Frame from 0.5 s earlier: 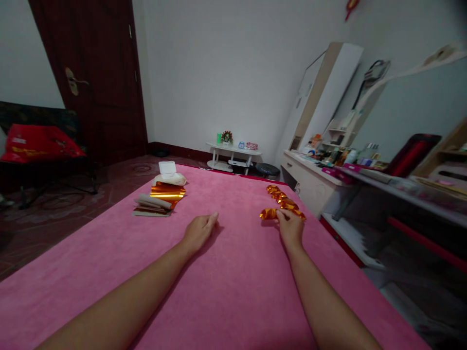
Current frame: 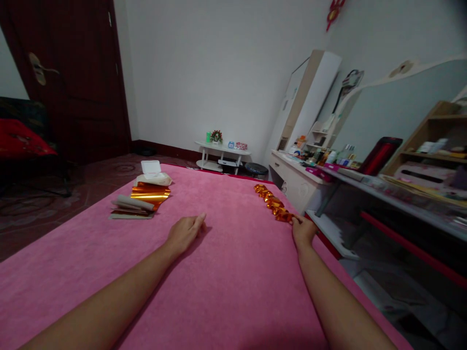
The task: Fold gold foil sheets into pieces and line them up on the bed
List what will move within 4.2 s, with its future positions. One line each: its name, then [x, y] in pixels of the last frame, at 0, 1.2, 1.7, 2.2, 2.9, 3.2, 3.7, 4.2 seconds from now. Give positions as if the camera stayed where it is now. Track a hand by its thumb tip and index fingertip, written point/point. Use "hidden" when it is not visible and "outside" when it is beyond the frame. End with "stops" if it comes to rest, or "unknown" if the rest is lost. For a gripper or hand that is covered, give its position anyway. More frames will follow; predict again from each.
folded gold foil piece: [290, 219] [289, 221] [285, 225] [280, 227] [271, 231] [272, 236] [262, 236] [262, 249]
left hand: [205, 215]/[205, 233] [208, 225]/[201, 236] stops
right hand: [295, 219]/[293, 214] [288, 221]/[294, 212] [294, 228]/[293, 221] unknown

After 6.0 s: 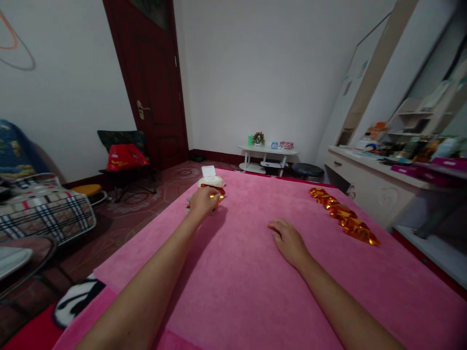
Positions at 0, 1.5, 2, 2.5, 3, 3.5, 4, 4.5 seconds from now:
gold foil sheet with pale backing: [217, 194] [214, 196] [213, 197] [212, 194] [218, 191] [285, 236] [284, 249] [279, 235]
left hand: [220, 196]/[219, 196] [213, 206]/[206, 210] [207, 211]/[200, 211] [208, 202]/[204, 206] [217, 190]/[216, 190] [266, 227]/[262, 225] [272, 250]/[287, 243] [271, 238]/[268, 250]
right hand: [276, 233]/[266, 227] [276, 233]/[267, 228] [276, 233]/[266, 228] [276, 233]/[267, 228] [275, 233]/[267, 229] [289, 223]/[292, 217] [279, 233]/[278, 222] [294, 252]/[284, 235]

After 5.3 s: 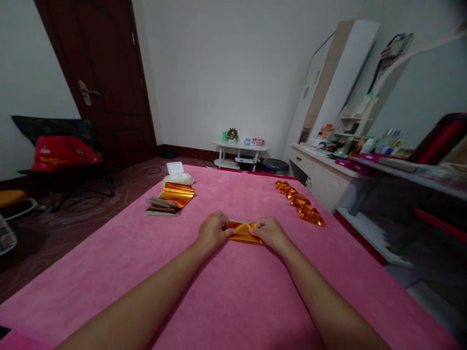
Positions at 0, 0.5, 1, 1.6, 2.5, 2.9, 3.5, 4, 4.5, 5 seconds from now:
gold foil sheet with pale backing: [244, 232] [243, 232] [244, 232] [241, 224] stops
left hand: [235, 231]/[228, 230] [237, 236]/[233, 229] [236, 237]/[235, 231] [237, 221]/[232, 220] [234, 213]/[231, 219] stops
right hand: [252, 231]/[256, 236] [253, 232]/[257, 233] [251, 228]/[256, 231] [254, 215]/[251, 216] [258, 214]/[256, 217] stops

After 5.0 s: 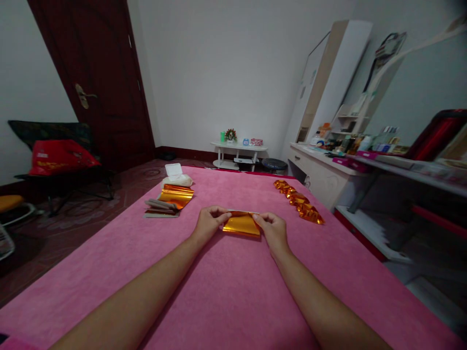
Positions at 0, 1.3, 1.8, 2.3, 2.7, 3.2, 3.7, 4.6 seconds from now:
right hand: [255, 215]/[256, 220] [256, 215]/[258, 216] [257, 215]/[261, 216] [259, 214]/[260, 214] [258, 214]/[264, 214] [258, 214]/[260, 209] [258, 214]/[258, 213] [258, 214]/[258, 213]

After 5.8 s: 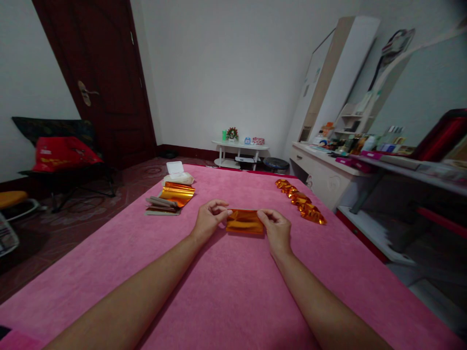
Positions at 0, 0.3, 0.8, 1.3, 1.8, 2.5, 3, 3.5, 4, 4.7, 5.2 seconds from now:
gold foil sheet with pale backing: [244, 222] [245, 222] [245, 223] [242, 232] [243, 233] [247, 234] [243, 235] [243, 234] [247, 233] [243, 232] [246, 212]
left hand: [232, 212]/[227, 206] [232, 212]/[228, 206] [233, 213]/[229, 208] [229, 225]/[232, 223] [235, 229]/[241, 233] [246, 237]/[241, 229] [234, 244]/[242, 230] [231, 231]/[235, 210] [237, 241]/[242, 230] [234, 246]/[239, 226] [238, 219]/[238, 213]
right hand: [260, 212]/[259, 212] [260, 212]/[259, 213] [259, 212]/[258, 213] [252, 224]/[253, 226] [252, 226]/[253, 228] [252, 226]/[253, 226] [253, 226]/[253, 226] [191, 235]/[215, 204] [207, 253]/[228, 218] unknown

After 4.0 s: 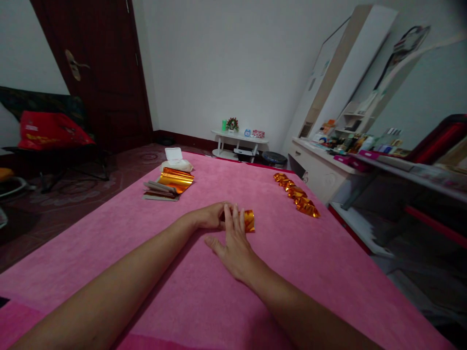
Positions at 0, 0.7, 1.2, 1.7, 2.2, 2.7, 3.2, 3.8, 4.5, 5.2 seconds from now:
gold foil sheet with pale backing: [245, 221] [241, 221] [245, 202] [233, 192] [243, 192] [246, 193] [239, 189] [243, 191] [243, 193] [236, 197]
left hand: [234, 228]/[240, 218] [231, 232]/[237, 215] [237, 207]/[237, 202] [239, 197]/[235, 205] [234, 194]/[229, 206] [240, 197]/[237, 212] [233, 193]/[229, 207] [236, 195]/[232, 209] [231, 191]/[228, 207] [232, 192]/[231, 192]

